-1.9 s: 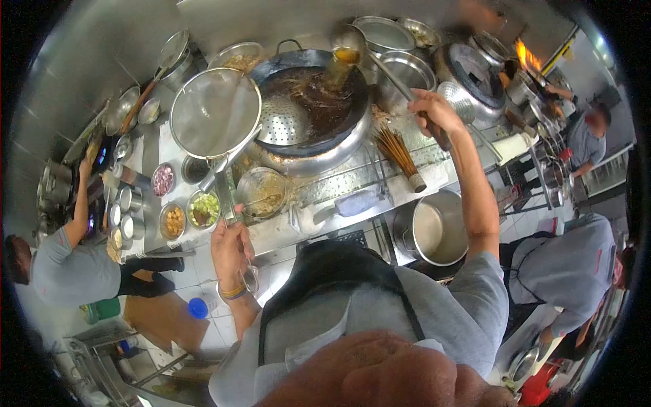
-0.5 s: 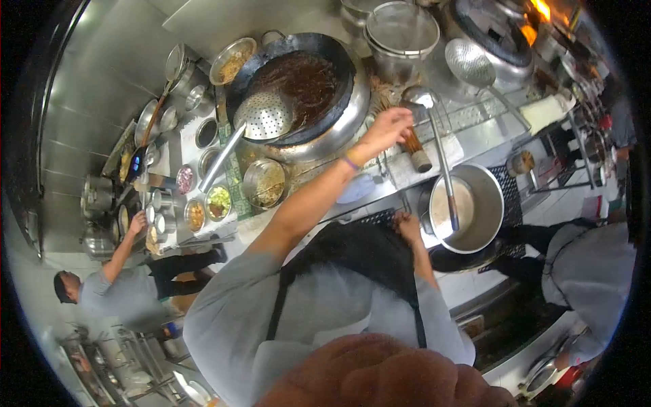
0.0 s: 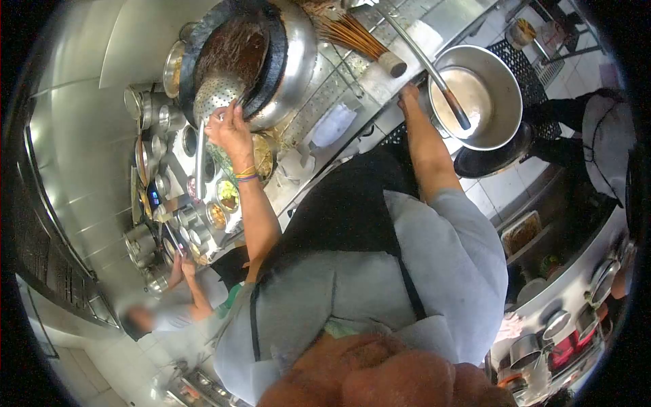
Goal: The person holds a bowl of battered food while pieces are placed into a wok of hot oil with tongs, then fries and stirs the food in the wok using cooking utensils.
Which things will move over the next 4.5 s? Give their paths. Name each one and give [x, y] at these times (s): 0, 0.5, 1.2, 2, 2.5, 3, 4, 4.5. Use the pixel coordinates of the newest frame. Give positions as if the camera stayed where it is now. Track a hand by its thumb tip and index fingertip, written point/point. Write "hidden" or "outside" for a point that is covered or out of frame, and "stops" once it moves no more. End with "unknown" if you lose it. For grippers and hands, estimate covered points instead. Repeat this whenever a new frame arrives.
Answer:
left hand: [239, 108]/[235, 102] [232, 103]/[212, 101] [300, 130]/[289, 119] [235, 108]/[231, 104] [228, 105]/[205, 104] [238, 110]/[212, 105] [371, 208]/[377, 195] [381, 219]/[386, 204]
right hand: [400, 78]/[400, 80] [396, 88]/[396, 88] [403, 100]/[399, 106] [397, 82]/[393, 86] [395, 82]/[394, 85] [393, 86]/[394, 89] [440, 221]/[443, 222] [453, 236]/[453, 236]

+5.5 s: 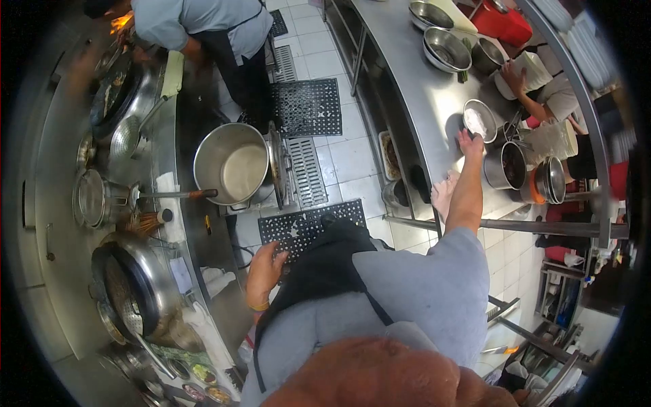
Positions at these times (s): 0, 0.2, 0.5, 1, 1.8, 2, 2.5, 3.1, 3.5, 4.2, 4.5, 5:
steel bowl of white battered food: [480, 120] [476, 125] [430, 128] [221, 268] [177, 340] [165, 341] [140, 312] [129, 349] [130, 359] [126, 349] stops
metal tongs: [165, 243] [165, 243] [165, 243] [165, 243] [165, 243] [165, 243] [160, 244] [112, 239] [112, 299] [128, 313] [134, 309] [115, 303]
left hand: [284, 254]/[277, 244] [276, 260]/[269, 249] [263, 276]/[257, 265] [220, 303]/[219, 297] [196, 357]/[193, 358] [185, 359]/[183, 358] [159, 335]/[156, 334] [151, 356]/[150, 355] [150, 359]/[152, 361] [145, 348]/[144, 348] stops
right hand: [475, 132]/[470, 131] [468, 140]/[468, 137] [434, 150]/[432, 147] [250, 263]/[248, 260] [209, 266]/[211, 263] [183, 259]/[183, 257] [157, 249]/[157, 244] [120, 265]/[116, 257] [103, 313]/[95, 314] [114, 329]/[110, 327] [118, 320]/[114, 318] [107, 316]/[103, 317]

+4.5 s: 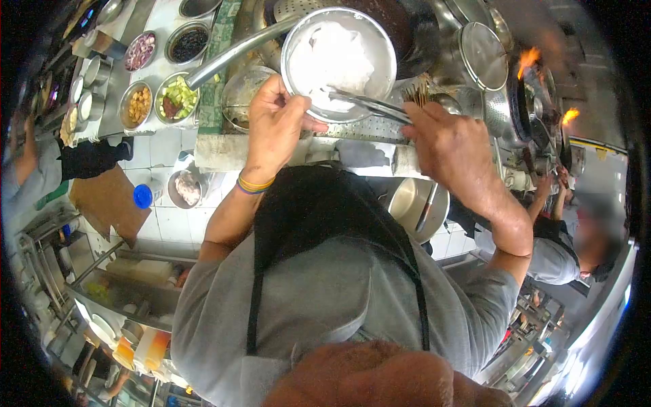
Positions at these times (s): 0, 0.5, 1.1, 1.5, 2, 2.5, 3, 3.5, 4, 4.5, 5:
steel bowl of white battered food: [339, 65] [343, 63] [337, 60] [297, 56] [271, 43] [266, 30] [270, 30] [257, 42] [244, 47] [267, 35] [261, 41]
metal tongs: [376, 106] [412, 78] [377, 83] outside [403, 12] [355, 17] [344, 17] outside outside [352, 13] [418, 11]
left hand: [305, 99]/[305, 94] [307, 95]/[307, 89] [301, 96]/[299, 92] [270, 91]/[267, 86] [244, 86]/[246, 72] [249, 79]/[242, 81] [251, 75]/[245, 76] [242, 79]/[238, 76] [228, 85]/[224, 87] [252, 77]/[244, 80] [245, 79]/[238, 82]
right hand: [416, 123]/[423, 114] [445, 117]/[447, 96] [430, 112]/[426, 88] [513, 49]/[519, 35] [423, 18]/[432, 15] [404, 34]/[405, 10] [385, 32]/[390, 16] outside outside [400, 29]/[404, 14] [440, 29]/[450, 22]

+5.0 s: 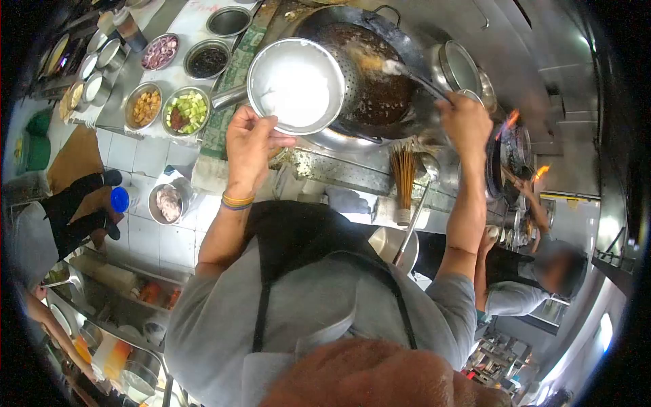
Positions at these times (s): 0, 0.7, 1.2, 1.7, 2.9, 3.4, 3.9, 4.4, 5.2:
steel bowl of white battered food: [296, 86] [318, 91] [296, 89] [323, 93] [328, 96] [304, 91] [284, 80] [302, 84] [272, 84]
metal tongs: [423, 82] [394, 95] [428, 100] [391, 124] [384, 117] [438, 77] [441, 71] [341, 107] [391, 39]
left hand: [273, 117]/[268, 118] [287, 124]/[283, 124] [270, 120]/[264, 122] [292, 126]/[285, 124] [296, 130]/[287, 130] [277, 121]/[269, 119] [253, 111]/[245, 109] [271, 118]/[259, 117] [249, 116]/[240, 116]
right hand: [439, 102]/[447, 96] [434, 122]/[437, 107] [445, 119]/[452, 112] [426, 146]/[430, 131] [421, 140]/[426, 124] [468, 118]/[476, 105] [450, 91]/[463, 91] [387, 133]/[391, 110] [432, 87]/[444, 67]

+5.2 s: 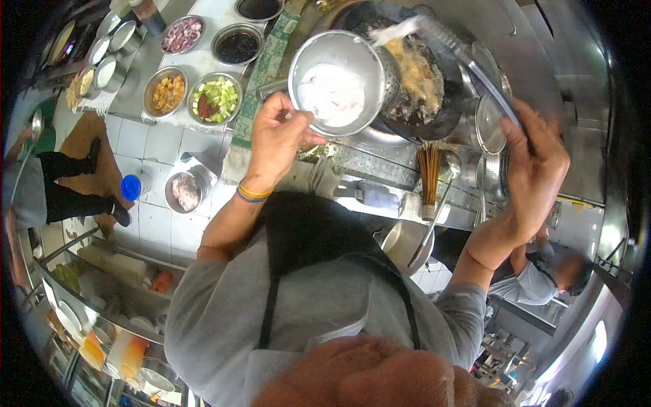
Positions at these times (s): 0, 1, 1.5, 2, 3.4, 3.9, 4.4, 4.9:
steel bowl of white battered food: [337, 82] [347, 71] [347, 79] [347, 82] [348, 71] [340, 72] [334, 70] [356, 79]
metal tongs: [473, 67] [381, 76] [401, 82] [399, 88] [406, 84] [470, 86] [475, 108] [416, 110]
left hand: [310, 114]/[300, 113] [309, 107]/[296, 103] [309, 111]/[299, 108] [309, 110]/[299, 109] [315, 108]/[302, 106] [309, 102]/[301, 99] [302, 101]/[294, 100] [321, 112]/[313, 109]
right hand: [504, 121]/[514, 104] [428, 99]/[431, 83] [436, 104]/[440, 87] [437, 110]/[441, 91] [445, 114]/[451, 92] [497, 130]/[504, 116] [484, 134]/[492, 127] [457, 141]/[463, 124]

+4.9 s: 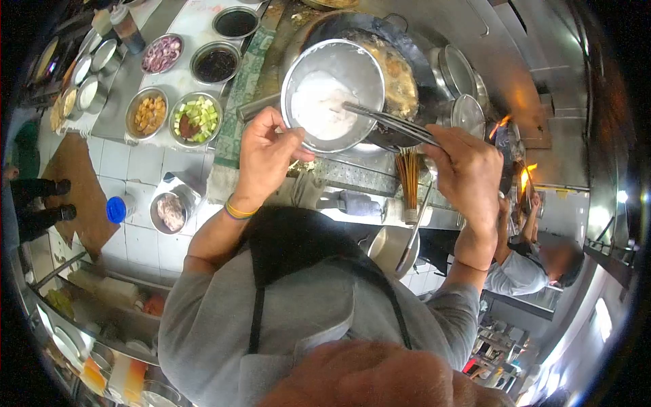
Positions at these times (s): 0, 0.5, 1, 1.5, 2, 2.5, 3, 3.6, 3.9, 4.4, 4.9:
steel bowl of white battered food: [333, 96] [307, 94] [317, 90] [317, 88] [315, 85] [341, 90] [316, 82] [283, 70] [319, 64] [286, 69] [266, 67]
metal tongs: [392, 122] [466, 105] [418, 111] [432, 104] [422, 128] [398, 113] [458, 70] [439, 44] [382, 100] [436, 59] [404, 42]
left hand: [301, 130]/[293, 128] [282, 125]/[276, 124] [287, 123]/[278, 122] [291, 119]/[285, 118] [286, 115]/[280, 115] [306, 126]/[298, 125] [292, 113]/[286, 115] [266, 106]/[255, 110] [292, 100]/[280, 102] [267, 104]/[257, 106] [245, 107]/[234, 110]
right hand: [432, 149]/[437, 133] [482, 133]/[490, 126] [443, 137]/[449, 121] [464, 146]/[471, 131] [440, 143]/[445, 137] [432, 141]/[438, 124] [480, 106]/[489, 96] [452, 69]/[462, 61] [423, 119]/[426, 98] [468, 94]/[475, 82] [415, 49]/[426, 47]

